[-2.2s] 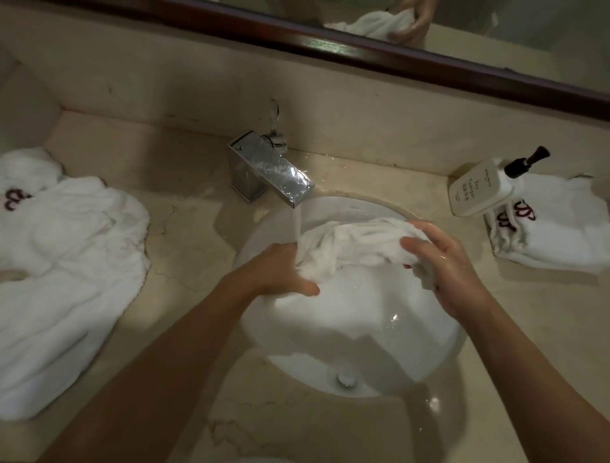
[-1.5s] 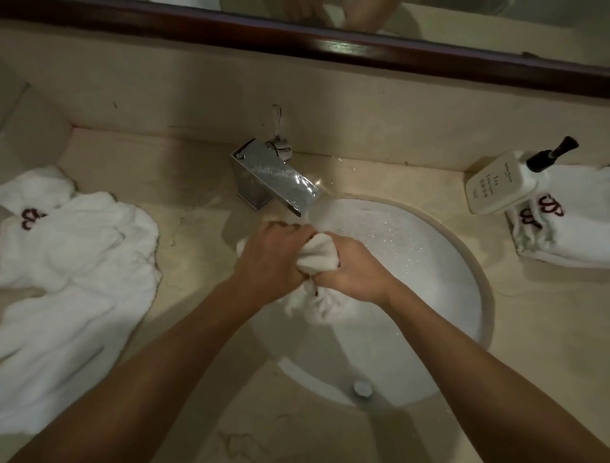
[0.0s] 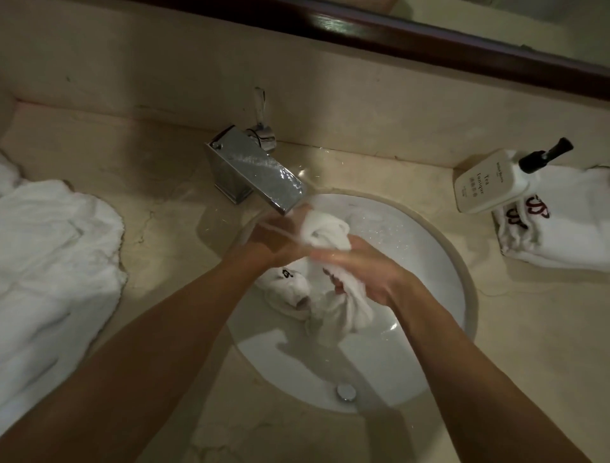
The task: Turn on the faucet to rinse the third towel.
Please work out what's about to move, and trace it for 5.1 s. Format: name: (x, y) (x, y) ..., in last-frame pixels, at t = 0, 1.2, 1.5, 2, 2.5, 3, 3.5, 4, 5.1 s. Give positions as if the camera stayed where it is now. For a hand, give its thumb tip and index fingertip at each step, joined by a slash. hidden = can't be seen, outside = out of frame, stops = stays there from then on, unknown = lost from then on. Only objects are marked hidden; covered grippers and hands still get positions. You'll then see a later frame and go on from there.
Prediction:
white towel with blue flower emblem: (326, 272) (341, 242) (341, 244) (326, 261) (284, 255) (299, 255) (284, 251) (269, 267) (284, 243)
left hand: (320, 245)/(308, 218) (310, 258)/(300, 239) (293, 257)/(289, 241) (324, 267)/(323, 230) (273, 240)/(257, 216) (287, 229)/(276, 216) (286, 255)/(285, 234) (270, 274)/(264, 251) (273, 254)/(270, 232)
right hand: (311, 248)/(308, 250) (349, 252)/(344, 225) (357, 256)/(351, 229) (316, 264)/(309, 245) (260, 261)/(257, 243) (294, 240)/(289, 237) (282, 253)/(289, 242) (273, 269)/(293, 249) (300, 246)/(309, 241)

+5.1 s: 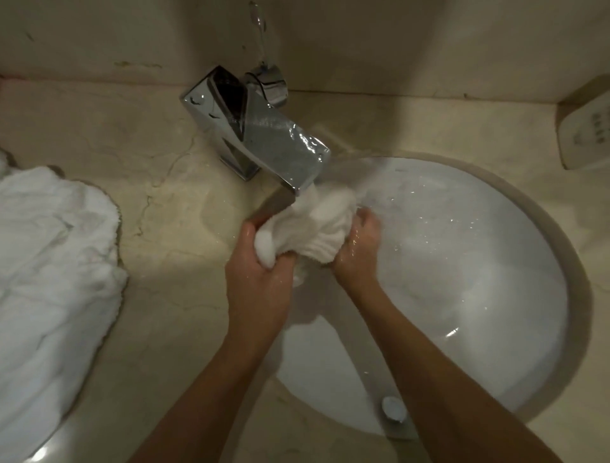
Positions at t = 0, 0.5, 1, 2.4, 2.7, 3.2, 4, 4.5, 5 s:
white towel with blue flower emblem: (310, 227) (292, 228) (304, 223) (439, 342) (513, 319) (454, 253) (373, 278) (342, 250) (331, 243)
left hand: (293, 245)/(287, 217) (280, 244)/(275, 210) (305, 239)/(294, 205) (537, 299)/outside outside outside/(524, 113) (360, 259)/(353, 236) (321, 215)/(331, 230) (288, 203)/(334, 200)
right hand: (331, 228)/(344, 219) (289, 245)/(303, 241) (307, 236)/(313, 238) (398, 372)/(429, 253) (351, 338)/(398, 249) (387, 290)/(391, 229) (350, 276)/(362, 218) (340, 214)/(334, 223) (325, 200)/(351, 201)

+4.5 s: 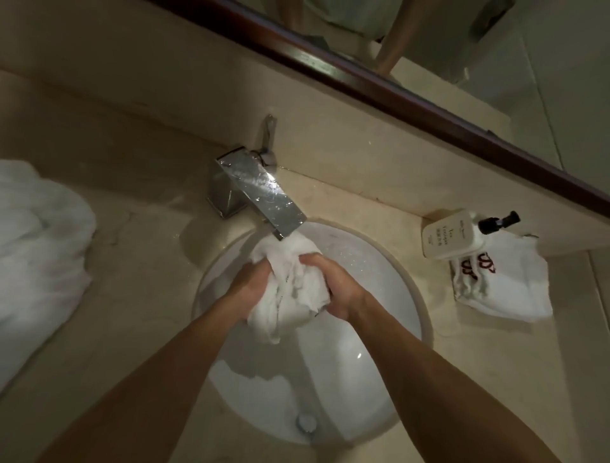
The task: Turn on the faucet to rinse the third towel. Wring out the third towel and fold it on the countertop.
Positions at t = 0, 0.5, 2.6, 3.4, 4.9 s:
white towel with blue flower emblem: (288, 286) (278, 280) (279, 284) (268, 265) (355, 291)
left hand: (276, 257)/(278, 270) (254, 243)/(287, 248) (220, 251)/(269, 236) (257, 279)/(254, 295) (352, 199)/(344, 190)
right hand: (296, 259)/(286, 265) (279, 246)/(296, 251) (279, 247)/(265, 277) (257, 272)/(276, 252) (353, 273)/(351, 272)

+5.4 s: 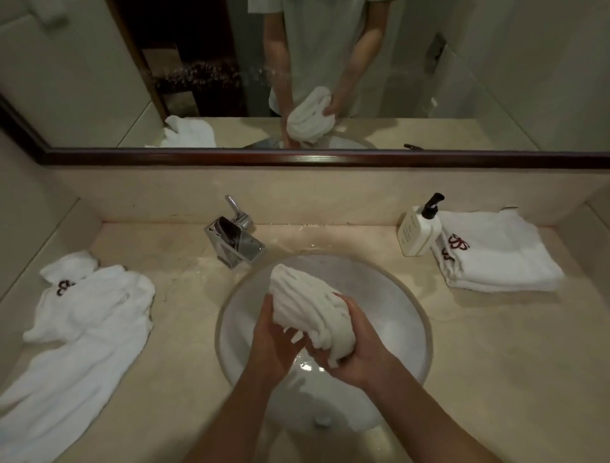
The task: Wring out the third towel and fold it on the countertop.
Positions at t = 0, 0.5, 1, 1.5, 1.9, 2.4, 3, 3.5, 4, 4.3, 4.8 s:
white towel with blue flower emblem: (313, 310) (307, 326) (311, 309) (343, 287) (337, 269) (329, 266) (357, 292) (342, 279) (329, 278) (340, 293) (345, 300)
left hand: (274, 293)/(304, 298) (303, 290)/(304, 300) (288, 273)/(285, 283) (345, 287)/(322, 238) (325, 239)/(315, 242) (314, 259)/(327, 262) (361, 290)/(345, 250) (335, 246)/(327, 246) (310, 267)/(319, 267) (328, 256)/(316, 261) (333, 261)/(340, 268)
right hand: (318, 297)/(297, 306) (322, 306)/(318, 320) (321, 286)/(332, 300) (357, 280)/(342, 288) (371, 255)/(358, 273) (358, 238)/(359, 256) (386, 270)/(347, 288) (363, 266)/(355, 286) (350, 258)/(350, 275) (352, 272)/(347, 291) (358, 285)/(350, 294)

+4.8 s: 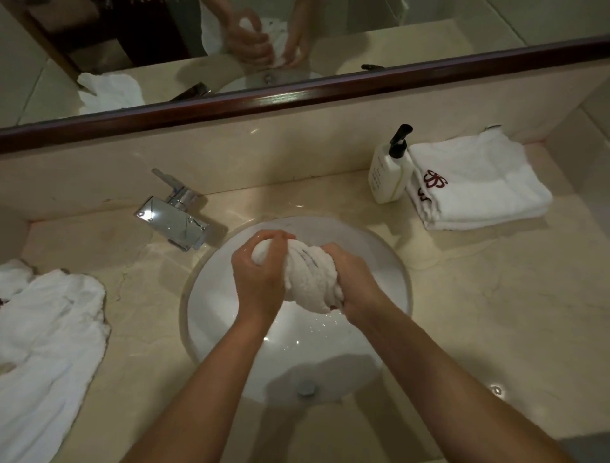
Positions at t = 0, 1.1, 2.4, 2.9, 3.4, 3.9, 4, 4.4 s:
white towel with blue flower emblem: (305, 275) (302, 280) (288, 277) (282, 275) (370, 277) (535, 291) (609, 320) outside
left hand: (281, 234)/(292, 240) (264, 253)/(280, 254) (253, 264)/(264, 263) (245, 250)/(257, 253) (361, 296)/(348, 263) (467, 287)/(498, 253) (536, 279)/(581, 244) outside
right hand: (320, 252)/(313, 264) (325, 253)/(326, 277) (314, 248)/(316, 271) (314, 247)/(310, 269) (430, 254)/(416, 253) (566, 317)/(554, 300) outside outside

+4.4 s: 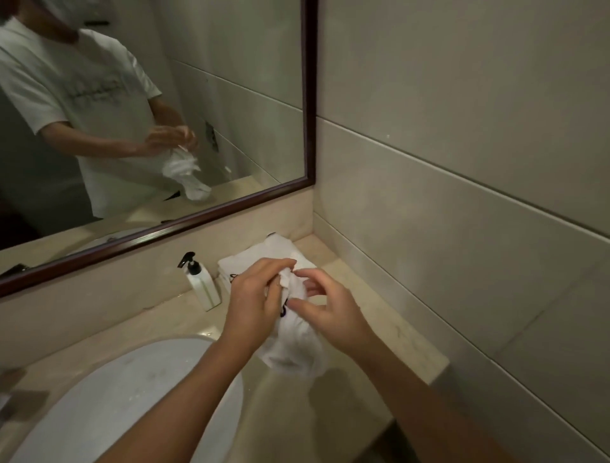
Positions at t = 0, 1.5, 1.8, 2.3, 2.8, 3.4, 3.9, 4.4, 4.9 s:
white towel with blue flower emblem: (291, 332) (300, 311) (298, 285) (301, 288) (291, 268) (294, 263) (293, 253) (280, 219) (298, 267)
left hand: (277, 276)/(294, 260) (297, 289)/(287, 272) (245, 249)/(252, 253) (281, 238)/(275, 234) (251, 222)/(253, 229) (246, 203)/(255, 208) (250, 196)/(261, 183) (235, 154)/(241, 146) (247, 243)/(251, 234)
right hand: (288, 301)/(292, 276) (340, 270)/(358, 269) (367, 249)/(369, 245) (369, 265)/(386, 261) (382, 255)/(401, 262) (357, 245)/(391, 223) (329, 230)/(379, 226) (345, 120)/(351, 126) (377, 189)/(375, 195)

